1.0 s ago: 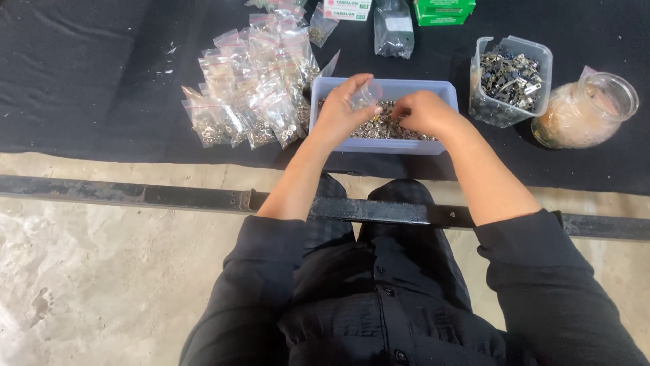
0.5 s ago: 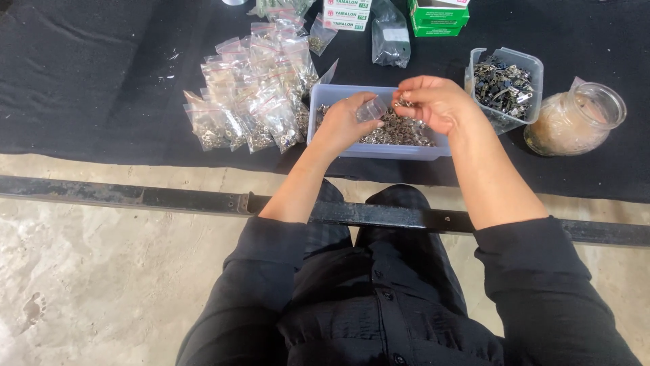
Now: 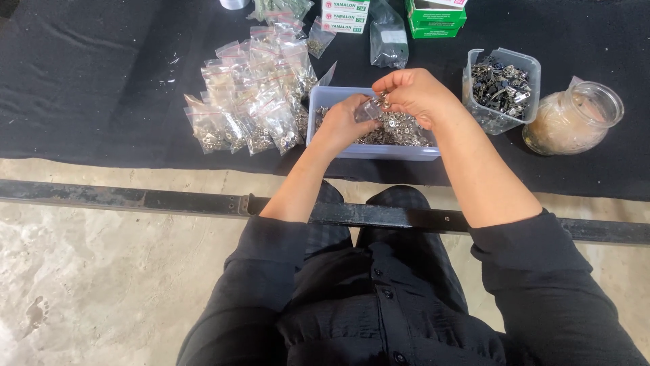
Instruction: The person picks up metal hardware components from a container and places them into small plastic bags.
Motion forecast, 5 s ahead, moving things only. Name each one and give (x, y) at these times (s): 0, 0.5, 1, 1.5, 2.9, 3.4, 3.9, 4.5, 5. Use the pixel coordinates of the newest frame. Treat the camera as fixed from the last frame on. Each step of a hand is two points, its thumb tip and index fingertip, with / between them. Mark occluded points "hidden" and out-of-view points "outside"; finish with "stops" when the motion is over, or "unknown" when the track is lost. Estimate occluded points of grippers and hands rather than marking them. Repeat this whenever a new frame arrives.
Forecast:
small clear zip bag: (369, 110) (367, 109) (366, 109) (364, 107) (366, 110) (366, 110) (367, 110) (364, 108) (350, 97)
pinch of silver metal fasteners: hidden hidden hidden hidden (398, 121) (380, 103) (373, 99) hidden hidden
left hand: (380, 128)/(373, 102) (379, 122)/(370, 102) (378, 121)/(369, 100) (376, 121)/(367, 95) (375, 126)/(367, 100) (377, 124)/(367, 102) (377, 123)/(369, 104) (375, 120)/(366, 97) (363, 101)/(356, 86)
right hand: (386, 101)/(375, 87) (373, 86)/(361, 79) (398, 62)/(378, 67) (386, 145)/(379, 120) (395, 122)/(395, 115) (377, 99)/(377, 95) (377, 104)/(368, 94) (375, 90)/(357, 88) (388, 142)/(375, 118)

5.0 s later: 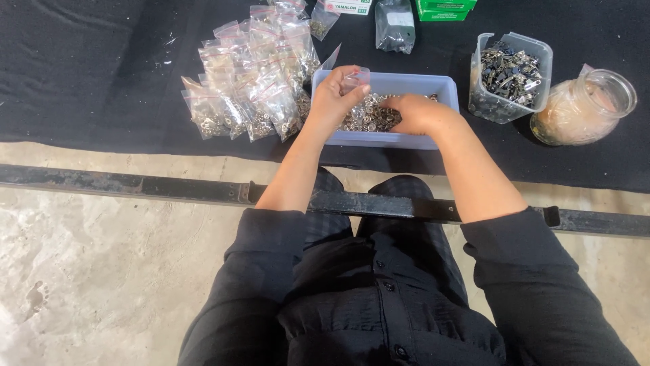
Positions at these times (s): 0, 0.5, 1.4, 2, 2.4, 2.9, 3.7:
small clear zip bag: (354, 82) (356, 84) (370, 96) (374, 95) (389, 84) (400, 110) (399, 131)
left hand: (368, 87)/(361, 71) (371, 92)/(360, 72) (380, 109)/(373, 84) (384, 110)/(378, 76) (393, 112)/(404, 98) (400, 127)/(413, 127) (402, 128)/(412, 118)
right hand: (392, 131)/(379, 105) (394, 129)/(390, 114) (392, 86)/(391, 80) (395, 98)/(383, 103) (396, 70)/(410, 78) (401, 85)/(408, 85) (408, 121)/(412, 127)

